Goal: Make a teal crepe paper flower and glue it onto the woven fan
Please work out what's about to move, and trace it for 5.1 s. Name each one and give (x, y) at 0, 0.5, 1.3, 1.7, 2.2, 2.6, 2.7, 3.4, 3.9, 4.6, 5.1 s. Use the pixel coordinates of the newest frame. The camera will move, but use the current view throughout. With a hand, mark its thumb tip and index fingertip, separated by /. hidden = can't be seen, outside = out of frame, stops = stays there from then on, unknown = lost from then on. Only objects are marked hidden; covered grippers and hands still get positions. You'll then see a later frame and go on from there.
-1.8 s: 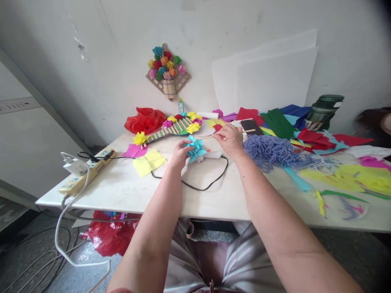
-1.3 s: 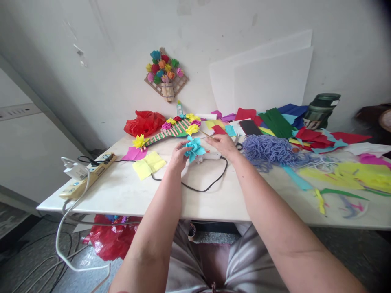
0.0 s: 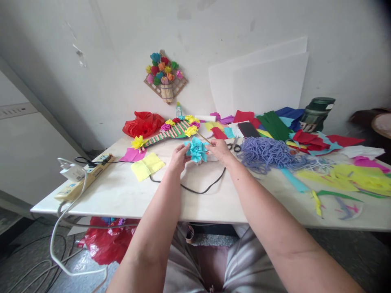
left hand: (192, 144)/(190, 146) (191, 144)/(191, 148) (191, 144)/(189, 149) (191, 144)/(190, 149) (193, 145)/(191, 149) (193, 146)/(191, 149) (193, 146)/(190, 150) (191, 144)/(191, 149) (191, 146)/(189, 152) (192, 146)/(190, 150) (177, 145)/(179, 145)

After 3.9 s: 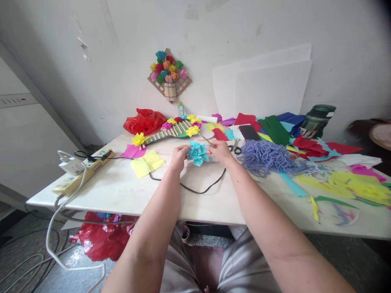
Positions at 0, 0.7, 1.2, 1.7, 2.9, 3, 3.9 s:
teal crepe paper flower: (198, 154) (199, 153) (200, 149) (205, 145) (203, 146) (202, 146) (196, 151)
thin wooden stick: (207, 140) (208, 139) (210, 137) (219, 134) (223, 133) (223, 133) (212, 137)
left hand: (192, 146)/(190, 151) (193, 145)/(192, 149) (178, 144)/(180, 144) (169, 147)/(169, 146) (186, 140)/(186, 143) (183, 138)/(185, 145) (197, 150)/(187, 135)
right hand: (205, 147)/(208, 150) (206, 146)/(211, 150) (207, 144)/(214, 148) (213, 141)/(220, 145) (214, 140)/(219, 143) (213, 140)/(218, 143) (205, 143)/(212, 148)

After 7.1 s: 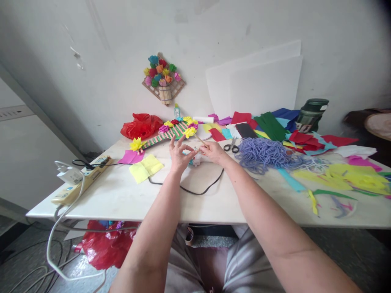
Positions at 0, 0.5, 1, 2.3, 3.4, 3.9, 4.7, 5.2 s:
teal crepe paper flower: (191, 162) (191, 162) (191, 162) (185, 159) (179, 147) (187, 149) (193, 158) (193, 158)
thin wooden stick: (201, 141) (198, 145) (210, 135) (226, 135) (211, 138) (205, 142) stops
left hand: (196, 149)/(192, 152) (196, 150)/(191, 152) (187, 144)/(187, 146) (183, 159)/(174, 146) (183, 147)/(171, 137) (191, 150)/(182, 138) (194, 149)/(194, 152) (192, 150)/(189, 155)
right hand: (200, 148)/(198, 152) (197, 149)/(198, 152) (207, 140)/(209, 145) (214, 130)/(210, 136) (203, 145)/(209, 150) (200, 148)/(202, 152) stops

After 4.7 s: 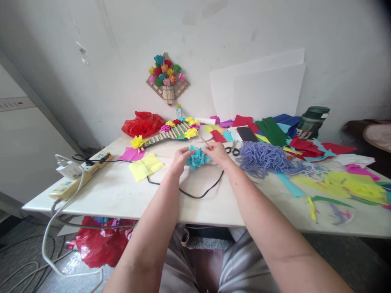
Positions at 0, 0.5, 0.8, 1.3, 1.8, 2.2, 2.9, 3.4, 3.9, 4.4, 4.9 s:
teal crepe paper flower: (197, 158) (196, 158) (195, 158) (197, 161) (197, 165) (198, 167) (197, 167) (196, 168) (196, 166) stops
thin wooden stick: (205, 142) (205, 142) (202, 143) (199, 146) (195, 149) stops
left hand: (196, 150)/(196, 153) (193, 150)/(190, 155) (192, 150)/(190, 154) (195, 153)/(192, 158) (198, 157)/(196, 161) (199, 158)/(198, 160) (197, 157)/(199, 159) (195, 159)/(198, 159) (191, 151)/(193, 156) (190, 148)/(193, 155) (189, 151)/(193, 153)
right hand: (201, 149)/(203, 153) (201, 149)/(201, 151) (201, 145)/(201, 150) (202, 147)/(201, 152) (201, 150)/(199, 152) (200, 153)/(197, 153) (200, 155)/(195, 152) (200, 156)/(195, 153) (198, 155)/(194, 153) stops

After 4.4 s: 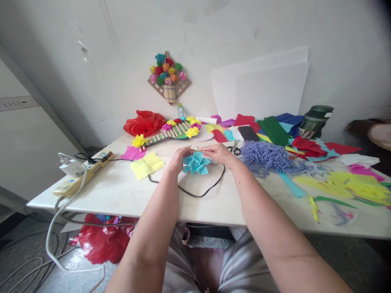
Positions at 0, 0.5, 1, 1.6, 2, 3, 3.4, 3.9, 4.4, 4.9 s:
left hand: (191, 147)/(194, 154) (190, 150)/(194, 152) (190, 148)/(193, 150) (190, 147)/(192, 149) (190, 147)/(191, 149) (196, 152)/(196, 155) stops

